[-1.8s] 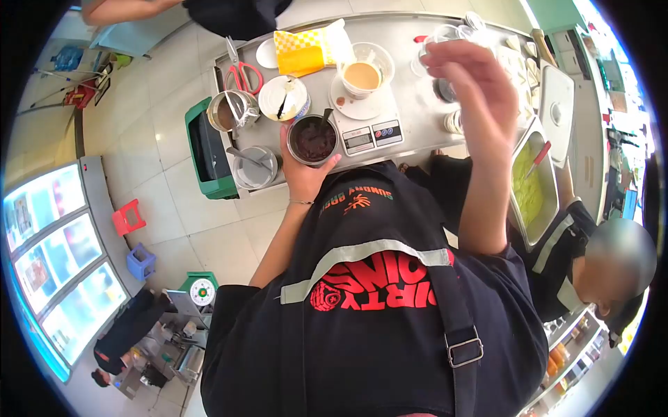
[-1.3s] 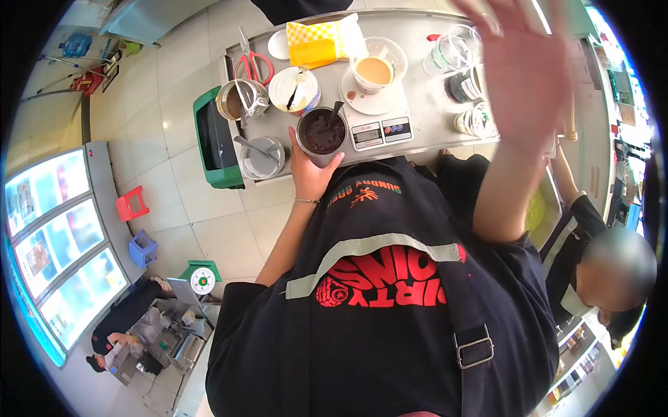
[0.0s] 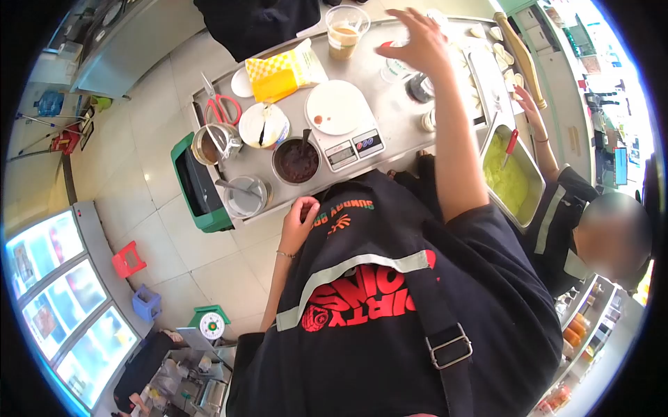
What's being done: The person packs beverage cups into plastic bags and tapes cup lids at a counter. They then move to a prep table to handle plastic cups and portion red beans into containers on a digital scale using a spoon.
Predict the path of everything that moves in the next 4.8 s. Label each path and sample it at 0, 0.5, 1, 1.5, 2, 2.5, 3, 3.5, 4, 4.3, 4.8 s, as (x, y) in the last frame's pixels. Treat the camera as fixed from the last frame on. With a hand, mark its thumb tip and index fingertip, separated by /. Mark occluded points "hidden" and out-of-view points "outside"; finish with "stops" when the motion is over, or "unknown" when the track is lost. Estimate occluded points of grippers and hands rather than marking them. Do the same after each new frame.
clear labelled plastic cup: (397, 65) (414, 67) (356, 144) (308, 146) (304, 149) (370, 92) (387, 70) stops
clear plastic cup with green logo: hidden hidden (449, 63) (397, 79) (396, 81) (468, 106) (485, 116) (290, 140) (242, 163) (229, 104) (232, 134)
clear labelled plastic cup: hidden hidden hidden hidden hidden (436, 54) (436, 54) (427, 48) (460, 10) (356, 113) (303, 156)
left hand: (316, 205)/(314, 202) (363, 192)/(362, 169) (361, 166)/(321, 95) (320, 158)/(279, 111) (329, 153)/(275, 107) (391, 111)/(353, 82) (386, 101)/(347, 73) (342, 199)/(287, 130) (280, 227)/(261, 143) (245, 201)/(275, 80) (233, 209)/(248, 107)
right hand: (383, 51)/(394, 9) (422, 56)/(428, 26) (482, 64)/(467, 28) (390, 82)/(405, 52) (388, 82)/(403, 51) (459, 120)/(488, 79) (480, 131)/(511, 93) (421, 33)/(433, 16) (469, 36)/(486, 31) (374, 165)/(372, 108) (332, 185)/(333, 127)

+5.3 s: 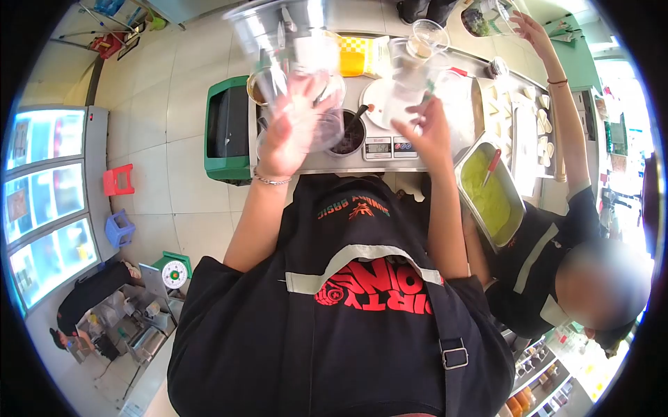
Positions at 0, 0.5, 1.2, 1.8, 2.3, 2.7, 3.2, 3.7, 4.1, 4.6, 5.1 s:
metal spoon: (358, 115) (358, 115) (358, 115) (358, 115) (354, 122) (356, 137) (371, 142) (374, 139) (389, 128) (447, 96) (449, 102)
clear plastic cup with green logo: (290, 68) (252, 98) (241, 100) (219, 114) (217, 124) (215, 117) (225, 92) (230, 91) stops
left hand: (282, 120)/(302, 59) (252, 148)/(267, 74) (258, 169)/(280, 101) (232, 175)/(251, 99) (229, 183)/(248, 106) (229, 176)/(246, 101) (233, 151)/(256, 81) (239, 149)/(259, 78) unknown
right hand: (393, 123)/(417, 96) (388, 112)/(415, 94) (394, 168)/(408, 147) (375, 136)/(378, 127) (355, 123)/(353, 118) (363, 134)/(362, 134) (398, 133)/(384, 141) (406, 132)/(392, 137) (433, 126)/(418, 129) (483, 110)/(469, 107) (480, 117)/(466, 113)

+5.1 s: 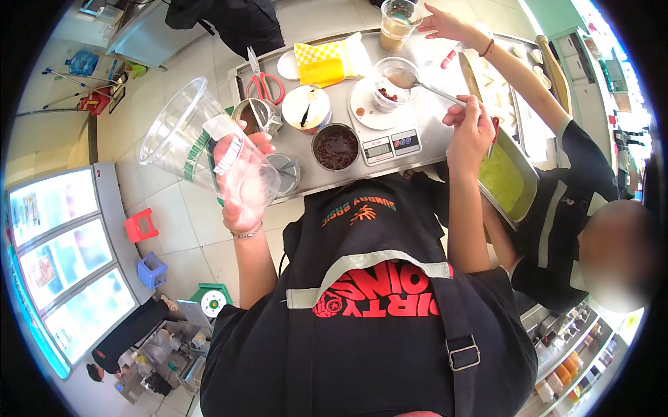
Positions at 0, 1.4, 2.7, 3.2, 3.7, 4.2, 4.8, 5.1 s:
metal spoon: (434, 91) (372, 137) (418, 98) (346, 132) stops
clear labelled plastic cup: (433, 65) (433, 65) (433, 65) (433, 65) (433, 65) (431, 76) (459, 105) (474, 107)
clear plastic cup with green logo: (209, 146) (206, 171) (207, 159) (208, 159) (211, 169) (229, 148) (272, 132) (267, 139)
clear labelled plastic cup: (394, 84) (394, 84) (394, 84) (384, 93) (383, 36) (397, 34) stops
left hand: (230, 207)/(230, 124) (237, 226)/(228, 145) (235, 215)/(225, 134) (237, 214)/(226, 135) (245, 226)/(230, 146) (262, 201)/(247, 137) (301, 193)/(285, 122) (296, 202)/(278, 128)
right hand: (471, 98)/(455, 97) (401, 119)/(389, 129) (467, 97)/(448, 101) (389, 90)/(391, 51) (376, 37)/(388, 0) (431, 89)/(429, 73) (492, 82)/(475, 75) (504, 79)/(487, 86)

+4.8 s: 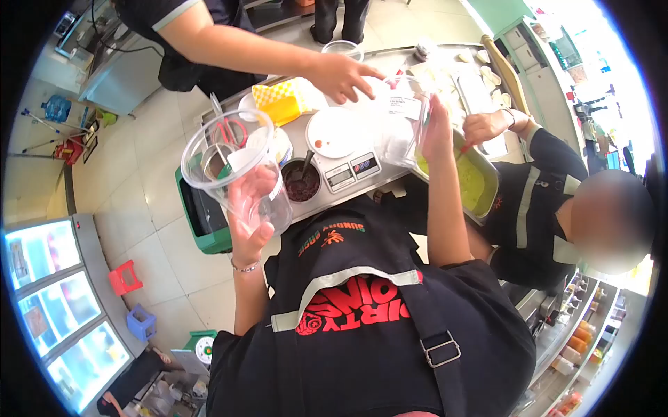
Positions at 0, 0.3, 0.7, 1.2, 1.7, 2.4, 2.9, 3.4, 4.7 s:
clear labelled plastic cup: (405, 122) (417, 121) (339, 112) (340, 115) (345, 107) stops
clear plastic cup with green logo: (238, 174) (234, 181) (220, 182) (220, 187) (220, 183) (233, 182) (231, 183) (241, 195) (407, 233)
left hand: (269, 226)/(248, 163) (266, 235)/(243, 170) (258, 233)/(235, 170) (255, 238)/(231, 176) (253, 235)/(231, 173) (262, 232)/(241, 172) (264, 232)/(240, 173) (267, 247)/(243, 190) (288, 336)/(296, 333)
right hand: (435, 93)/(418, 91) (444, 88)/(429, 98) (343, 124)/(355, 116) (347, 136)/(351, 125) (368, 185)/(368, 167) (337, 183)/(356, 157) (343, 163)/(364, 139) (369, 195)/(378, 202) (411, 268)/(398, 194)

